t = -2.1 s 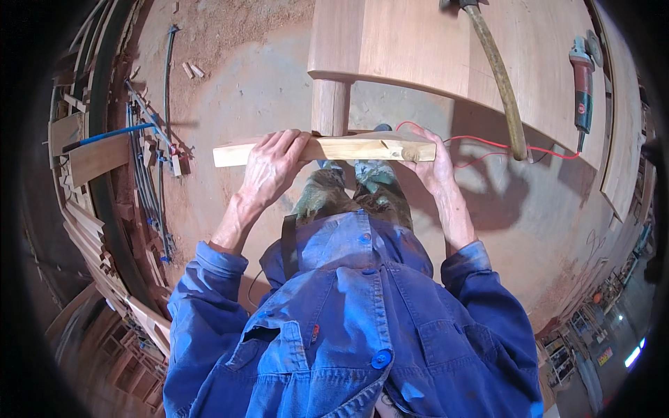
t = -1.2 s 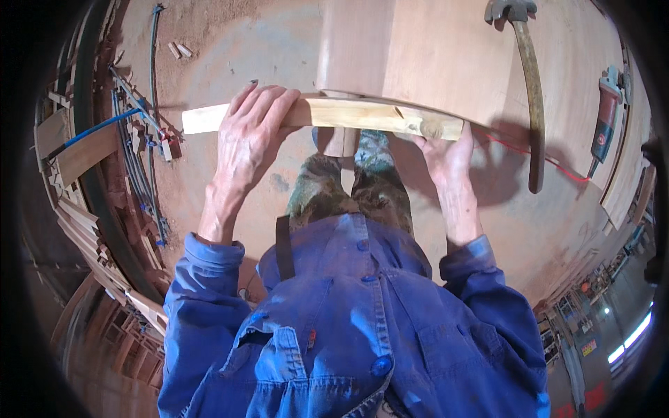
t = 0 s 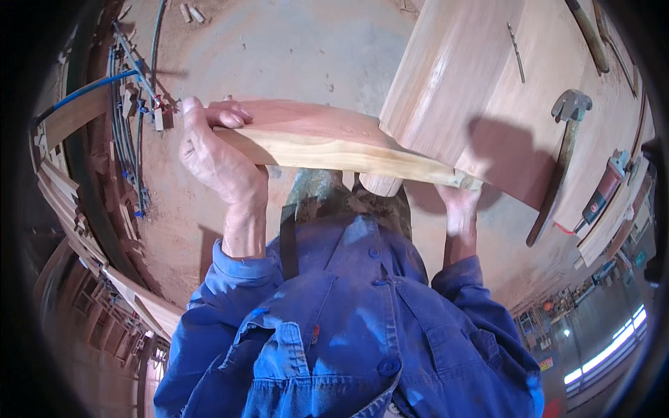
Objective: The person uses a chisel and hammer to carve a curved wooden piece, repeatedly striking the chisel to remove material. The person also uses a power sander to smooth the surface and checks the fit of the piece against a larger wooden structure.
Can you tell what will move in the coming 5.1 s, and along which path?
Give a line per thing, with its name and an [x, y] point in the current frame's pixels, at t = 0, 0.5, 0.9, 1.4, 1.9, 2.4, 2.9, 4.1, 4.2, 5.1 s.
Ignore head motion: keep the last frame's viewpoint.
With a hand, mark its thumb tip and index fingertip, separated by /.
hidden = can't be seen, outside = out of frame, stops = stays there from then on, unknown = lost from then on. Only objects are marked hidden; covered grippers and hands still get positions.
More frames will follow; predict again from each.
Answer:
wooden board with round hole: [337, 144] [362, 134] [377, 157] [364, 152] [349, 140] [357, 142] [353, 137] [361, 137] [362, 135] [356, 124]
left hand: [191, 102]/[222, 125] [211, 74]/[241, 101] [249, 73]/[264, 83] [297, 74]/[315, 85] [255, 90]/[265, 80] [233, 88]/[238, 70] [195, 90]/[227, 74] [193, 84]/[220, 91] [191, 83]/[222, 88] [194, 76]/[228, 81]
right hand: [478, 164]/[462, 151] [476, 153]/[457, 142] [494, 196]/[480, 181] [502, 208]/[490, 189] [493, 179]/[481, 162] [482, 160]/[464, 139] [465, 142]/[448, 132] [456, 146]/[447, 140] [457, 142]/[448, 136] [550, 168]/[566, 169]

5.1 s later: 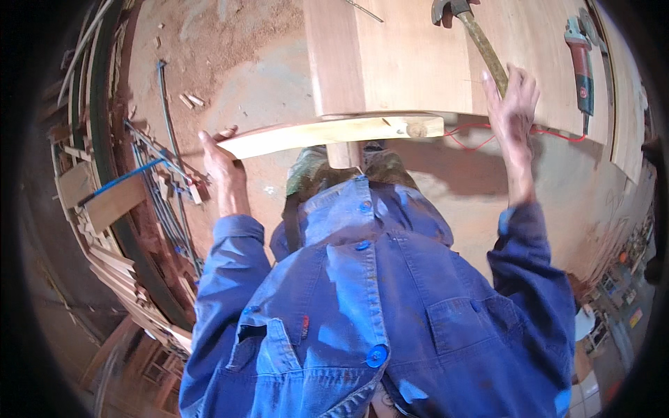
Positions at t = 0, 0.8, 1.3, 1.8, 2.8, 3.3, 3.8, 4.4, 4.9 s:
claw hammer with wooden handle: [485, 50] [368, 249] [279, 215] [259, 177] [294, 225] [283, 209] [276, 217] [273, 208] [271, 242]
left hand: [200, 137]/[225, 134] [267, 148]/[267, 125] [263, 144]/[271, 113] [261, 151]/[287, 117] [258, 150]/[287, 111] [261, 153]/[289, 114] [261, 158]/[289, 119] stops
right hand: [492, 74]/[510, 66] [381, 253]/[362, 239] [304, 220]/[290, 211] [276, 174]/[258, 173] [325, 230]/[313, 223] [309, 220]/[297, 209] [298, 220]/[284, 215] [285, 199]/[270, 199] [290, 236]/[272, 228]

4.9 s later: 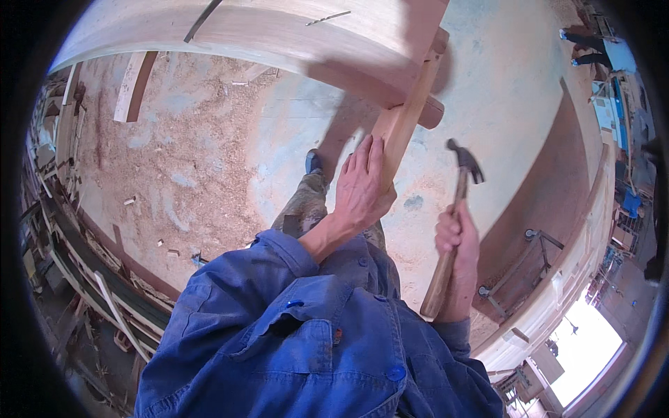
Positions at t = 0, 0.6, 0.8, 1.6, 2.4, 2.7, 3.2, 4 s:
wooden board with round hole: [407, 117] [404, 110] [404, 111] [387, 118] [400, 102] [392, 111] [402, 101] [398, 114]
claw hammer with wooden handle: [454, 225] [457, 167] [469, 212] [423, 213] [516, 35] outside [389, 29] [389, 29]
left hand: [386, 184]/[375, 137] [382, 180]/[374, 135] [387, 181]/[374, 136] [372, 162]/[357, 133] [385, 182]/[359, 147] [383, 167]/[356, 144] [391, 164]/[365, 155] [350, 161]/[352, 170]
right hand: [465, 200]/[451, 211] [457, 129]/[443, 146] [480, 190]/[464, 197] [429, 182]/[414, 198] [481, 56]/[476, 50] [376, 5]/[383, 6] [423, 33]/[418, 42] [420, 33]/[401, 33]

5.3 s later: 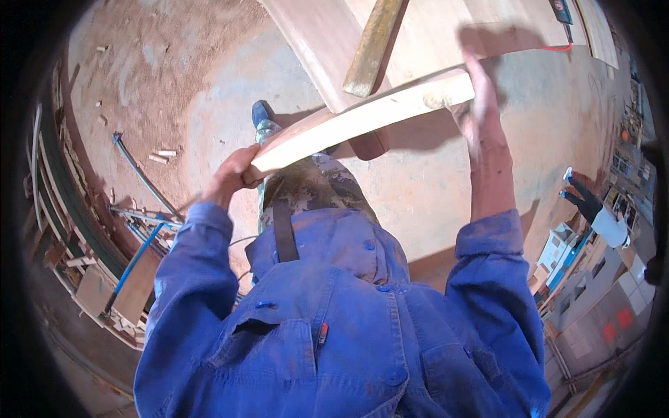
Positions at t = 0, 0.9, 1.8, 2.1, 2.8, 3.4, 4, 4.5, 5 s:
wooden board with round hole: [353, 121] [360, 137] [325, 142] [330, 145] [374, 210] [403, 203] [408, 210] [467, 118] outside
red corded angle grinder (sander): [561, 10] [561, 10] [561, 10] [561, 10] [561, 10] [561, 10] [561, 10] [561, 10] outside
left hand: [256, 142]/[268, 158] [262, 148]/[273, 155] [204, 208]/[234, 189] [197, 223]/[236, 193] [246, 259]/[281, 252] [299, 245]/[289, 228] [331, 268]/[313, 244] [404, 209]/[395, 189] [469, 27]/[450, 44]
right hand: [474, 52]/[449, 56] [481, 59]/[450, 65] [440, 71]/[419, 67] [434, 63]/[413, 62] [451, 158]/[438, 160] [496, 180]/[482, 146] [501, 194]/[507, 167] [564, 69]/[553, 53] outside

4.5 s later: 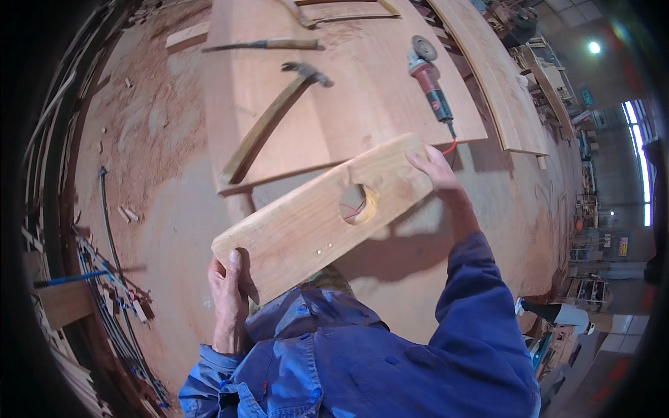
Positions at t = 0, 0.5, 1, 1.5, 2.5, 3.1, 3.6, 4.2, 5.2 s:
wooden board with round hole: [326, 217] [349, 119] [356, 111] stops
red corded angle grinder (sander): [430, 80] [423, 76] [475, 146] [326, 233] [336, 257] [434, 96] [421, 82] [407, 104] [407, 104]
long chisel with wooden handle: [266, 45] [266, 45] [266, 45] [266, 45] [266, 45] [266, 45] [262, 34] [191, 258] [237, 274]
left hand: [233, 254]/[240, 250] [303, 138]/[305, 156] [325, 143]/[321, 168] [318, 321]/[324, 269] [262, 340]/[269, 305] [224, 88]/[222, 67] [251, 54]/[256, 44] [223, 289]/[227, 268] [231, 237]/[246, 253]
right hand: [410, 152]/[406, 145] [422, 96]/[435, 92] [475, 142]/[463, 137] [346, 232]/[345, 204] [350, 251]/[356, 223] [424, 99]/[444, 97] [414, 98]/[433, 89] [227, 306]/[235, 286] [244, 319]/[257, 298]

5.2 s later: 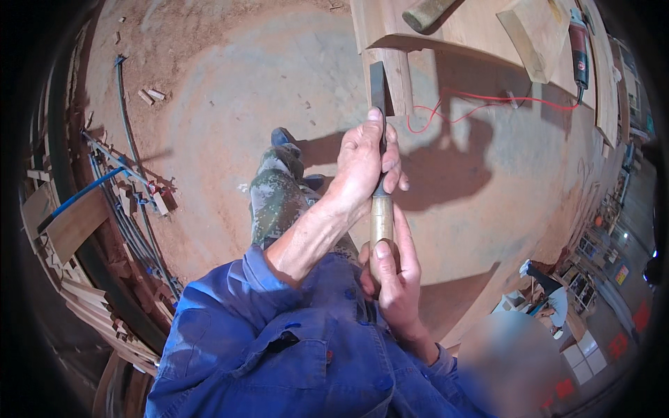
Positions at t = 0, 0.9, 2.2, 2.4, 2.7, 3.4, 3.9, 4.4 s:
long chisel with wooden handle: [382, 172] [368, 166] [363, 167] [356, 162] [371, 173] [364, 177] [373, 165] [362, 154]
left hand: [371, 111]/[393, 139] [366, 106]/[381, 136] [368, 92]/[377, 124] [364, 99]/[375, 129] [375, 98]/[383, 131] [368, 103]/[380, 135] [377, 98]/[390, 132] [362, 85]/[375, 117]
right hand: [381, 244]/[390, 208] [358, 246]/[375, 210] [343, 235]/[364, 203] [346, 242]/[365, 209] [357, 243]/[373, 210] [362, 251]/[374, 217] [373, 243]/[383, 209] [358, 228]/[372, 195]

